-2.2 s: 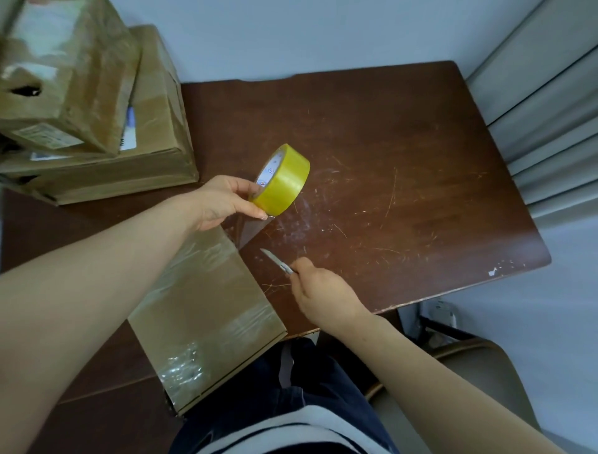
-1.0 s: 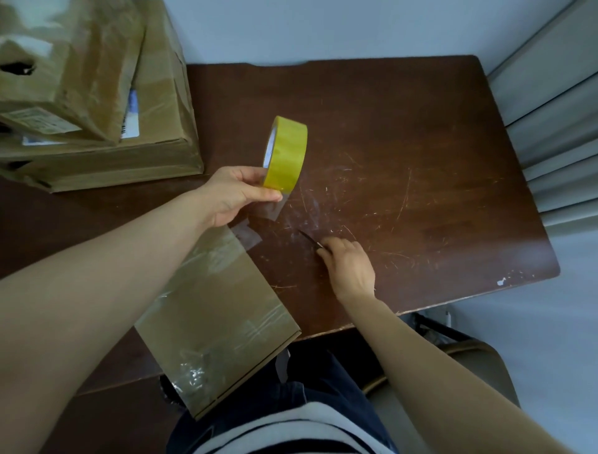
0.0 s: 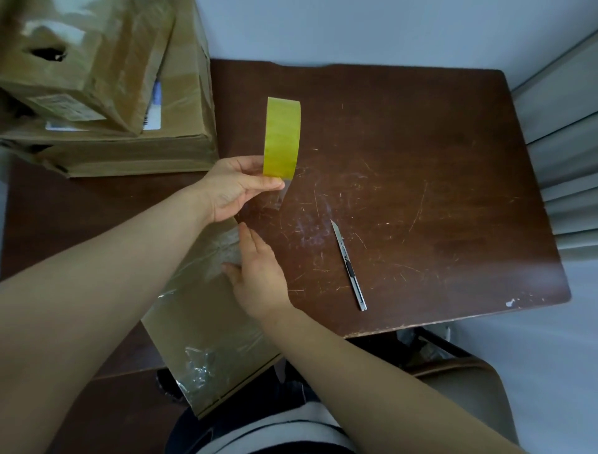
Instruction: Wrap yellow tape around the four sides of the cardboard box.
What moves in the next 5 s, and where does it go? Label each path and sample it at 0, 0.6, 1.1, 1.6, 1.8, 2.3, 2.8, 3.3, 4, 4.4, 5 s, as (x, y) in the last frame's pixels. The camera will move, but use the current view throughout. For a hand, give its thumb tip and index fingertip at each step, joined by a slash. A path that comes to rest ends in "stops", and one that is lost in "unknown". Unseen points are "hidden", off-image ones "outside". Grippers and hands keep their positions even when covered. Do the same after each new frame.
yellow tape roll: (282, 139) (261, 141) (246, 164) (248, 184) (228, 184) (152, 198) (14, 214) (41, 226) (59, 228) stops
flat taped cardboard box: (213, 316) (221, 312) (219, 309) (219, 309) (219, 309) (219, 309) (219, 309) (219, 309) (220, 302) (245, 281) (381, 189)
left hand: (278, 187)/(283, 164) (257, 196)/(262, 171) (233, 226)/(238, 195) (192, 230)/(194, 181) (165, 211)/(166, 185) (63, 243)/(64, 214) outside (34, 311)/(47, 313) (149, 275)/(152, 285) (176, 250)/(178, 243) (357, 126)/(336, 129)
right hand: (224, 262)/(242, 219) (225, 261)/(231, 233) (286, 166)/(279, 134) (188, 210)/(219, 181) (165, 219)/(196, 180) (97, 231)/(118, 179) outside/(2, 226) (45, 262)/(40, 244) (225, 227)/(251, 215) (273, 204)/(260, 217) (457, 159)/(451, 157)

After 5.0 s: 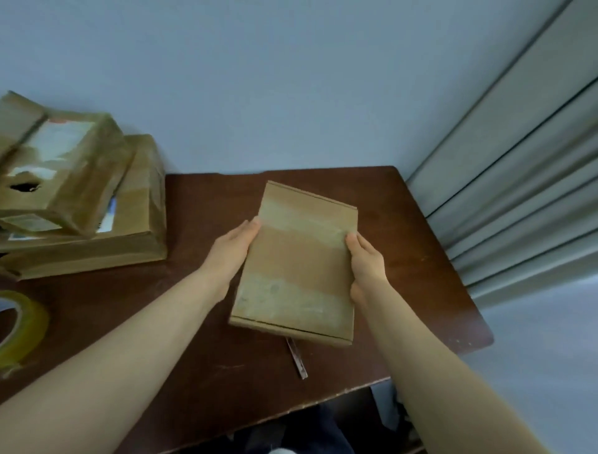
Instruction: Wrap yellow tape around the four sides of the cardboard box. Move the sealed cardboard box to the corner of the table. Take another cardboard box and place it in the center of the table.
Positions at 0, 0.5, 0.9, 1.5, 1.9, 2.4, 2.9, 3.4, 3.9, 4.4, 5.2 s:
flat taped cardboard box: (298, 261) (376, 206) (376, 196) (376, 184) stops
oblong cardboard box with torn white and red label: (58, 173) (58, 173) (58, 173) (58, 173) (58, 173) (58, 173) (58, 173) (83, 178) (117, 167) (200, 204) (191, 307)
small cardboard box with barcode label: (17, 122) (17, 122) (17, 122) (17, 122) (17, 122) (17, 122) (17, 122) outside (24, 150) (59, 180) (59, 180)
left hand: (261, 216)/(254, 219) (377, 205)/(341, 204) (367, 200)/(336, 181) (360, 187)/(341, 177) (347, 181)/(325, 182) (223, 196)/(212, 189) outside outside outside (101, 227)/(69, 199) (185, 376)/(99, 328)
right hand: (347, 232)/(348, 231) (410, 214)/(426, 211) (413, 206)/(427, 211) (416, 198)/(426, 193) (407, 193)/(416, 177) (270, 204)/(262, 190) (87, 159)/(70, 137) (57, 127)/(125, 123) (106, 117)/(130, 111) (208, 167)/(227, 166) (224, 272)/(237, 256)

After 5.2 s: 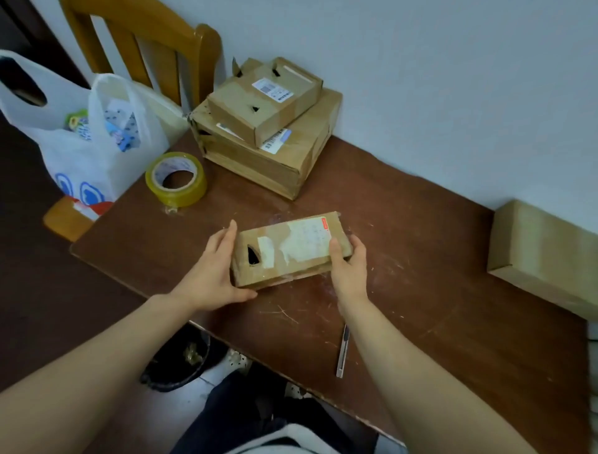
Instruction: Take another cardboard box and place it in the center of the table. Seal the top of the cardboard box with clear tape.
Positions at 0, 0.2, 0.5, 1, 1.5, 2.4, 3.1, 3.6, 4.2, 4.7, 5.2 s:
yellow tape roll: (176, 180) (176, 180) (176, 180) (176, 180) (176, 180) (176, 180) (176, 180) (176, 180) (176, 180) (179, 177) (189, 170)
oblong cardboard box with torn white and red label: (290, 249) (288, 250) (291, 244) (293, 245) (292, 244) (286, 240) (280, 238) (268, 240) (258, 240) stops
left hand: (257, 295)/(230, 218) (258, 291)/(230, 217) (255, 284)/(234, 220) (252, 286)/(234, 222) (252, 284)/(236, 219) (244, 277)/(229, 213) (239, 275)/(225, 211) (220, 274)/(229, 222) (138, 223)/(141, 205) (157, 214)/(158, 196) (171, 209)/(170, 200)
right hand: (332, 239)/(349, 234) (300, 249)/(306, 225) (260, 278)/(255, 246) (262, 295)/(251, 251) (259, 289)/(250, 243) (252, 284)/(250, 240) (254, 279)/(240, 251) (237, 270)/(255, 204) (182, 196)/(174, 165) (173, 196)/(179, 189) (175, 192)/(180, 183)

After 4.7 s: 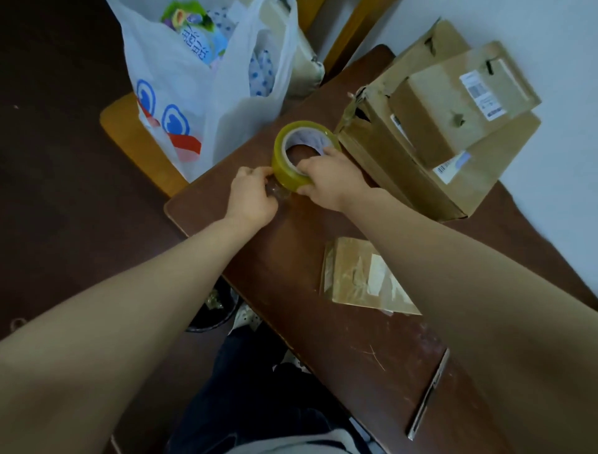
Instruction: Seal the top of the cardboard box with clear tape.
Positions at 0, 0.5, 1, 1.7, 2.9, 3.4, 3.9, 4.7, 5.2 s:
yellow tape roll: (305, 155) (322, 153) (343, 143) (450, 222) outside outside outside outside outside
left hand: (268, 194)/(270, 168) (285, 194)/(283, 178) (284, 177)/(305, 167) (377, 136)/(391, 151) (466, 313)/(461, 327) (473, 346)/(477, 365) (454, 358)/(458, 367) (441, 356)/(445, 362) (432, 346)/(441, 361)
right hand: (297, 181)/(300, 170) (305, 181)/(310, 169) (319, 166)/(328, 158) (409, 203)/(430, 221) outside/(484, 419) outside (487, 408)/(523, 440) (507, 410)/(511, 433) (484, 386)/(477, 377)

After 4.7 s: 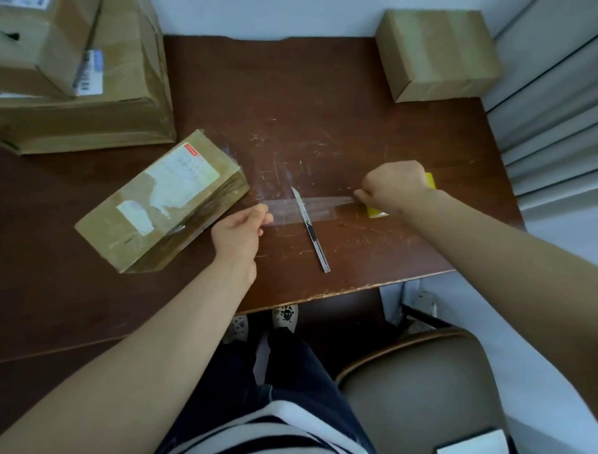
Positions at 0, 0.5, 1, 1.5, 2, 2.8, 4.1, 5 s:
yellow tape roll: (400, 197) (367, 195) stops
silver utility knife: (311, 230) (311, 230) (310, 227) (310, 241) (328, 271) (318, 232) (297, 256) (309, 258)
piece of clear tape: hidden hidden hidden hidden hidden hidden (263, 210) (131, 287)
left hand: (263, 207)/(267, 207) (255, 208)/(262, 210) (262, 213)/(266, 215) (267, 212)/(268, 209) (265, 212)/(265, 210) (266, 211)/(263, 210) (234, 199)/(238, 203) (118, 276)/(117, 278)
right hand: (352, 182)/(370, 192) (323, 186)/(323, 185) (332, 252)/(325, 211) (314, 252)/(322, 236) (322, 262)/(311, 263) (327, 236)/(326, 243) (302, 260)/(305, 252) (159, 273)/(166, 269)

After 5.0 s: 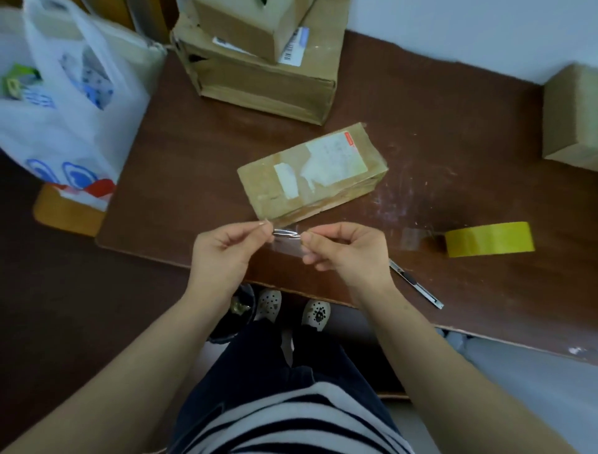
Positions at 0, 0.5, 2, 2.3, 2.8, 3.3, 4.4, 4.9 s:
piece of clear tape: (287, 240) (271, 204) (272, 188) stops
left hand: (270, 225)/(275, 226) (262, 192)/(264, 179) (272, 168)/(280, 162) (270, 167)/(273, 157) (263, 151)/(264, 145) (271, 168)/(273, 153) (257, 154)/(270, 154) (260, 156)/(272, 154)
right hand: (300, 236)/(307, 235) (285, 214)/(291, 215) (274, 201)/(281, 203) (276, 198)/(288, 203) (288, 214)/(289, 189) (278, 239)/(275, 202) (284, 235)/(268, 201) (261, 221)/(259, 171)

